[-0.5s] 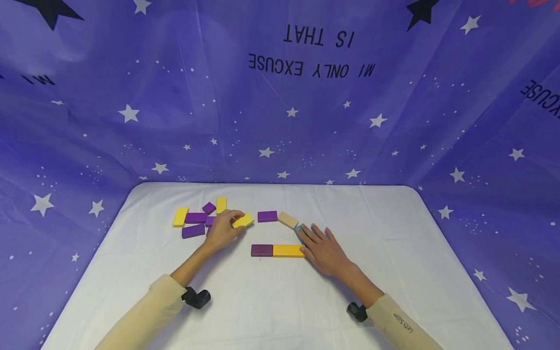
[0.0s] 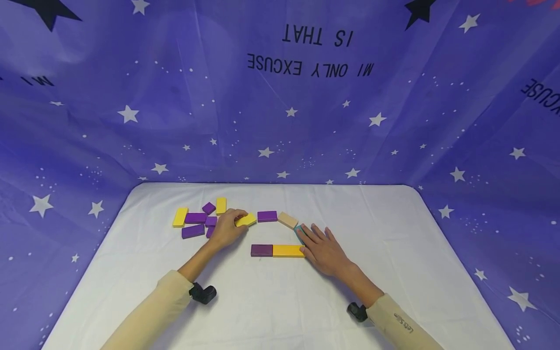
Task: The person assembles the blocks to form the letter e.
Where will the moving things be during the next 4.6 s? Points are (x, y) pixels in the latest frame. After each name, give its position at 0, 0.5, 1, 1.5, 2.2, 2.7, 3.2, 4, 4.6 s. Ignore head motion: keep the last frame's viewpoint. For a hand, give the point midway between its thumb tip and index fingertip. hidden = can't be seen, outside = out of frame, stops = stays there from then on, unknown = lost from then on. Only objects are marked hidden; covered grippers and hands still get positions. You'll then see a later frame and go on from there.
yellow rectangular block: (180, 217) (180, 217) (180, 217) (180, 217) (180, 217) (180, 217) (181, 216) (192, 216) (235, 241)
left hand: (245, 221) (246, 222) (246, 222) (246, 223) (214, 220) (178, 216) (179, 216) (190, 218) (233, 243)

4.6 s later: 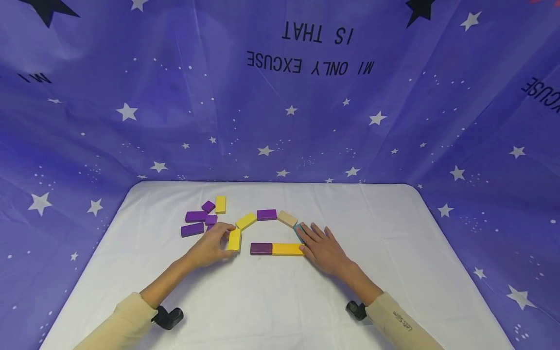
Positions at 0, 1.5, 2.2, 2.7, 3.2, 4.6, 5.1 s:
small purple square block: (209, 228) (209, 228) (209, 228) (214, 232) (227, 231) (246, 245) (245, 246)
left hand: (232, 242) (235, 244) (208, 231) (211, 233) (225, 234) (244, 247) (243, 248)

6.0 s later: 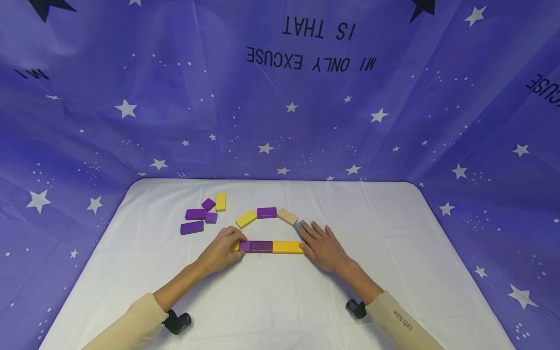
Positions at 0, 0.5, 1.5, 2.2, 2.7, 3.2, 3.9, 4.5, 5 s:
dark purple rectangular block: (193, 227) (193, 227) (193, 227) (194, 227) (207, 237) (225, 256) (233, 264) stops
left hand: (243, 249) (241, 246) (189, 225) (189, 228) (204, 238) (223, 259) (229, 267) stops

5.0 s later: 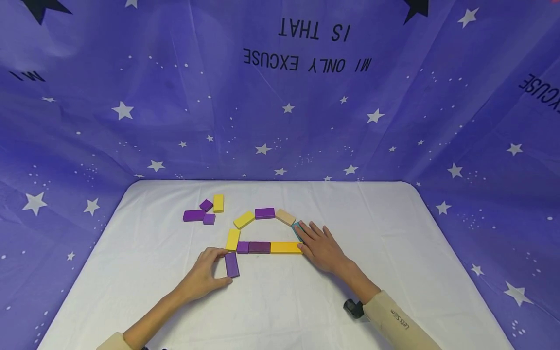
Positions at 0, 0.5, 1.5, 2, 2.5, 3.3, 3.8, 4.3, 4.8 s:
purple rectangular block: (193, 215) (193, 215) (193, 215) (193, 215) (193, 215) (194, 214) (193, 216) (190, 226) (208, 246)
left hand: (228, 268) (228, 268) (229, 267) (230, 267) (208, 242) (187, 217) (187, 219) (184, 229) (203, 251)

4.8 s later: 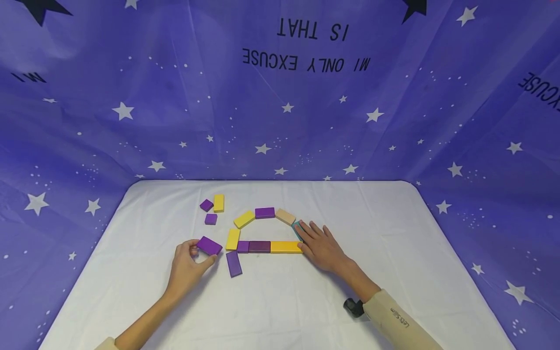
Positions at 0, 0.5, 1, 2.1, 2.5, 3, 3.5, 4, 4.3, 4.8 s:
purple rectangular block: (208, 246) (230, 277) (245, 290) (249, 286) stops
left hand: (203, 251) (227, 281) (240, 295) (243, 291) stops

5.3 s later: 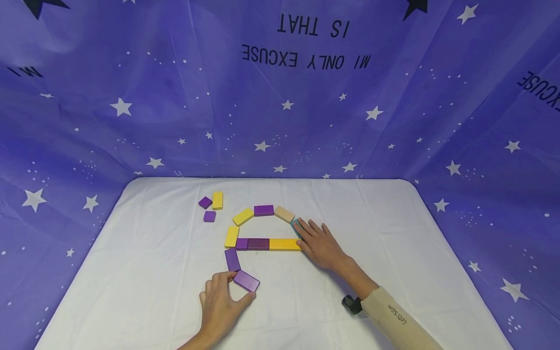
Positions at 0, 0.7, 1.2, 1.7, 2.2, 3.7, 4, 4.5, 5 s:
yellow rectangular block: (218, 200) (218, 200) (218, 200) (218, 200) (218, 199) (239, 217) (253, 237) (270, 280) (272, 288)
left hand: (244, 285) (242, 284) (218, 243) (212, 205) (214, 202) (236, 221) (248, 241) (265, 282) (268, 289)

